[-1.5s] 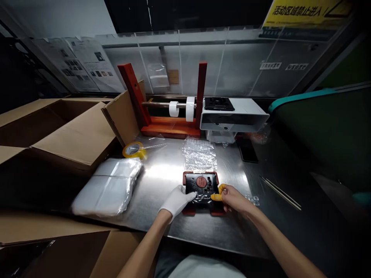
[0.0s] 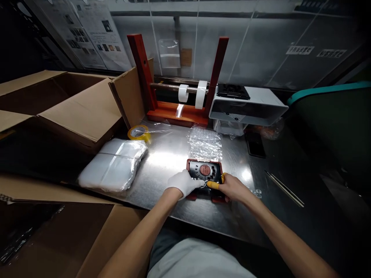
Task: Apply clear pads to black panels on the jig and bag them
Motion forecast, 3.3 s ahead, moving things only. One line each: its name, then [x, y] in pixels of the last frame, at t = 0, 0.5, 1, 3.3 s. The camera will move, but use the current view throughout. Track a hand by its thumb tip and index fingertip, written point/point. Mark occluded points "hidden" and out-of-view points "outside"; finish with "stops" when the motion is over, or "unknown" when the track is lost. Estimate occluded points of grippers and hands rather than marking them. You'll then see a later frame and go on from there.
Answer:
left hand: [204, 185]/[194, 181] [199, 185]/[190, 183] [197, 177]/[193, 182] unknown
right hand: [208, 186]/[219, 186] [213, 187]/[222, 186] [220, 183]/[222, 185] [160, 141]/[157, 135]

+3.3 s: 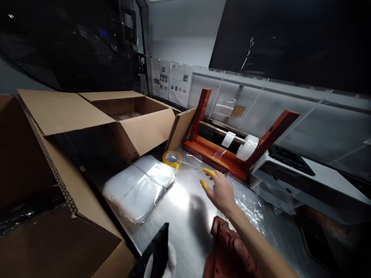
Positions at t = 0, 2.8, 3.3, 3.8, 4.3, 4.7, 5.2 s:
right hand: [204, 183]/[203, 174] outside outside outside outside outside outside

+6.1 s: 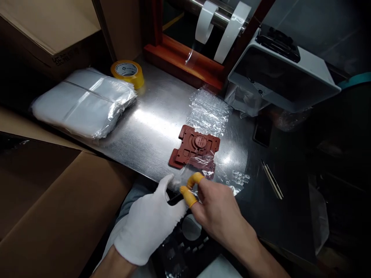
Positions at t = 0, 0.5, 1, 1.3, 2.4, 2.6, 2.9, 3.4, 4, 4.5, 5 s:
black plastic panel: [187, 241] [179, 236] [171, 231] [170, 232] [162, 173] [163, 170] [178, 166] [172, 171] [166, 178] [130, 164] [138, 161]
clear plastic bag: [197, 176] [193, 188] [188, 200] [188, 197] [163, 174] [164, 172] [173, 162] [170, 170] [164, 182] [129, 168] [138, 166]

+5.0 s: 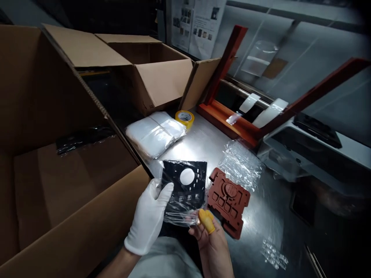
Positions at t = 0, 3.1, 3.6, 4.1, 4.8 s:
black plastic panel: hidden hidden hidden outside [224, 210]
right hand: [204, 215]/[196, 215] outside/[321, 275] unknown

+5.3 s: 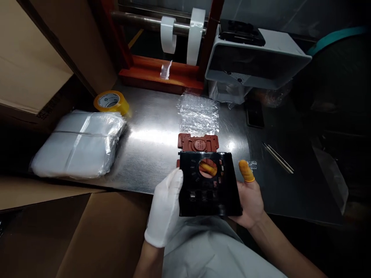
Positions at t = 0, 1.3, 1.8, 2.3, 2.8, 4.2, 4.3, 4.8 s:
black plastic panel: [209, 184] [200, 152] stops
slim craft knife: [280, 158] [280, 158] [280, 156] [266, 144] [213, 154] [211, 152] [211, 151] [260, 155]
left hand: [182, 171]/[192, 173] [186, 143]/[179, 149] [228, 157]/[223, 140] [200, 181]/[202, 166] [188, 177]/[191, 165] [187, 178]/[193, 164] [188, 178]/[193, 164] [203, 167]/[201, 152]
right hand: [240, 164]/[205, 169] [242, 171]/[244, 156] [284, 157]/[290, 148] [268, 145]/[265, 142] [219, 150]/[212, 148] [213, 147]/[217, 152] [212, 145]/[212, 147] [257, 158]/[257, 152]

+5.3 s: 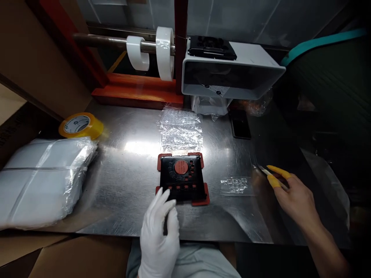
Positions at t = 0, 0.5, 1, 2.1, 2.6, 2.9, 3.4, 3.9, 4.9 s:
small clear pad: hidden hidden hidden hidden hidden hidden [255, 194] [254, 194] [191, 186]
left hand: [172, 211]/[175, 201] [224, 212]/[238, 200] [240, 214]/[250, 200] unknown
right hand: [271, 182]/[269, 175] [262, 191]/[261, 179] [258, 210]/[258, 208] [256, 197]/[251, 193] [259, 197]/[254, 191] [259, 196]/[254, 190] [259, 198]/[257, 189] [256, 200]/[255, 192] [198, 191]/[192, 183]

